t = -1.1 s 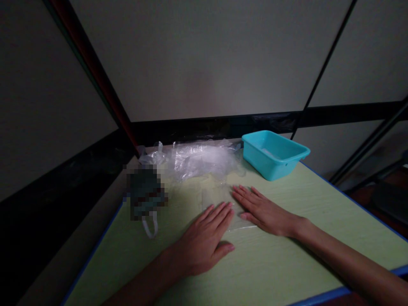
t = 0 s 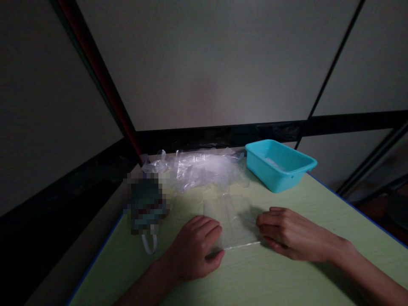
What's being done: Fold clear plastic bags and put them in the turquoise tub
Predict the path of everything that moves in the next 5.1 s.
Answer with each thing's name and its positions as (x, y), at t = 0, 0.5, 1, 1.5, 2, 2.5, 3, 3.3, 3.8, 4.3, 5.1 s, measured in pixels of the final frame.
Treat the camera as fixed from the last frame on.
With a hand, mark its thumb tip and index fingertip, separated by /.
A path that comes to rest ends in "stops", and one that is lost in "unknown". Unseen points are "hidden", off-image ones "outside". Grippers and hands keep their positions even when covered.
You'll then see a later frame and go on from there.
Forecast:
clear plastic bag: (229, 222) (229, 222) (231, 220) (235, 228) (228, 242) (229, 236) stops
left hand: (219, 248)/(224, 236) (218, 249)/(224, 236) (217, 243)/(225, 234) (215, 215)/(215, 222) (225, 206)/(216, 211) (207, 204)/(210, 202) (204, 219)/(209, 209) (205, 220)/(210, 211) (205, 219)/(209, 213) (204, 220)/(211, 214) (232, 250)/(224, 211)
right hand: (265, 241)/(267, 244) (263, 238)/(266, 244) (260, 225)/(258, 230) (261, 209)/(267, 215) (253, 237)/(261, 244) (255, 210)/(249, 206) (247, 250)/(233, 206) (249, 255)/(234, 208) unknown

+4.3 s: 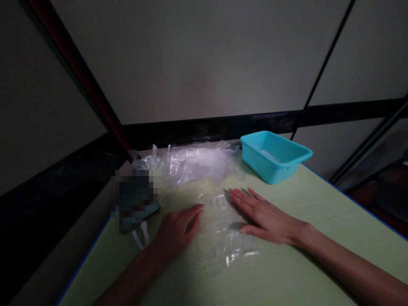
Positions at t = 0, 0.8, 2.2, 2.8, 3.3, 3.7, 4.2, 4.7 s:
clear plastic bag: (224, 230) (221, 231) (222, 231) (222, 230) (220, 231) (218, 229) (217, 211) (215, 209)
left hand: (199, 216)/(205, 209) (227, 243)/(219, 205) (197, 204)/(199, 211) (197, 206)/(198, 213) (198, 208)/(198, 218) (197, 208)/(197, 217) (193, 205)/(192, 211) (190, 208)/(189, 202)
right hand: (239, 233)/(228, 196) (222, 241)/(221, 201) (259, 254)/(270, 255) (258, 250)/(269, 256) (253, 244)/(258, 250) (248, 230)/(244, 232) (242, 208)/(245, 210) (238, 201)/(239, 194)

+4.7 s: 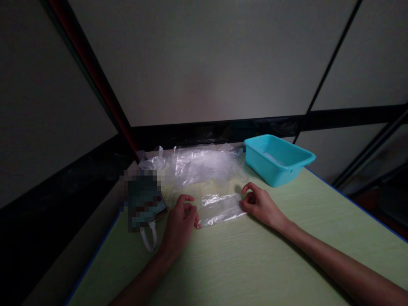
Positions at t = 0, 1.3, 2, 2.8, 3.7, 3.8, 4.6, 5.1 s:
clear plastic bag: (220, 210) (219, 217) (219, 217) (219, 217) (222, 216) (222, 216) (222, 222) (222, 222)
left hand: (196, 208)/(194, 203) (236, 267)/(243, 225) (242, 273)/(245, 226) (238, 268)/(241, 224) (206, 229)/(213, 200) (202, 227)/(212, 199) (216, 233)/(218, 203) (222, 242)/(220, 208)
right hand: (242, 203)/(243, 196) (258, 214)/(248, 221) (256, 215)/(246, 222) (253, 217)/(242, 224) (258, 214)/(243, 217) (257, 214)/(245, 220) (246, 229)/(250, 234) (245, 231)/(248, 235)

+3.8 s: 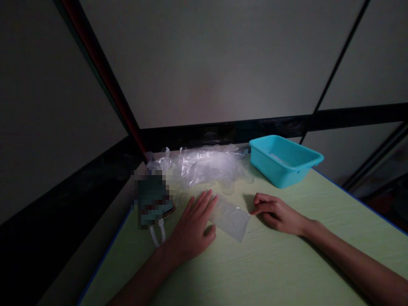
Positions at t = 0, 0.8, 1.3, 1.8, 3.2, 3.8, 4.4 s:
left hand: (208, 226)/(218, 198) (223, 233)/(224, 203) (229, 241)/(226, 208) (231, 242)/(226, 207) (228, 238)/(231, 210) (228, 238)/(230, 210) unknown
right hand: (264, 215)/(251, 220) (252, 229)/(256, 234) (251, 231)/(255, 235) (251, 233)/(253, 236) (251, 266)/(235, 250) (251, 268)/(233, 246) (249, 274)/(230, 250)

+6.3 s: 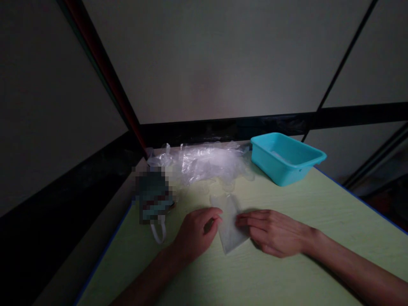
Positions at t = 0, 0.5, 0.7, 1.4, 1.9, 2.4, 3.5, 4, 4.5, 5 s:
clear plastic bag: (229, 224) (229, 210) (227, 205) (226, 206) stops
left hand: (216, 220)/(223, 219) (216, 225)/(221, 204) (217, 218)/(214, 195) (214, 216)/(202, 184) (214, 216)/(203, 184) (213, 215)/(206, 186) (238, 238)/(228, 203) (239, 238)/(228, 204) (226, 228)/(223, 198) (223, 225)/(226, 208)
right hand: (254, 241)/(246, 240) (241, 203)/(244, 207) (235, 193)/(238, 197) (231, 199)/(237, 193) (226, 222)/(219, 198) (221, 235)/(217, 201) unknown

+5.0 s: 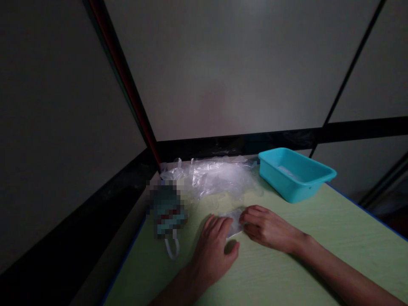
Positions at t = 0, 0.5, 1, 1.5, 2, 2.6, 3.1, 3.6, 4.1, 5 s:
clear plastic bag: (235, 222) (237, 222) (234, 223) (238, 218) (240, 232) (238, 231) (252, 206) (307, 158) (311, 159) (286, 227)
turquoise plastic tub: (294, 174) (294, 174) (294, 174) (294, 174) (294, 174) (294, 174) (294, 174) (294, 172) (303, 169) (308, 239)
left hand: (234, 242)/(237, 224) (233, 228)/(230, 233) (231, 224)/(230, 224) (236, 227)/(234, 228) (228, 217)/(237, 221) (230, 223)/(232, 216) (232, 207)/(234, 205) (275, 168)/(276, 169) (283, 173)/(280, 172) (264, 207)/(273, 207)
right hand: (246, 227)/(244, 232) (241, 230)/(242, 213) (240, 228)/(241, 222) (241, 216)/(243, 217) (250, 236)/(246, 239) (241, 216)/(241, 217) (257, 193)/(262, 201) (306, 148)/(312, 152) (308, 151)/(311, 154) (311, 217)/(325, 225)

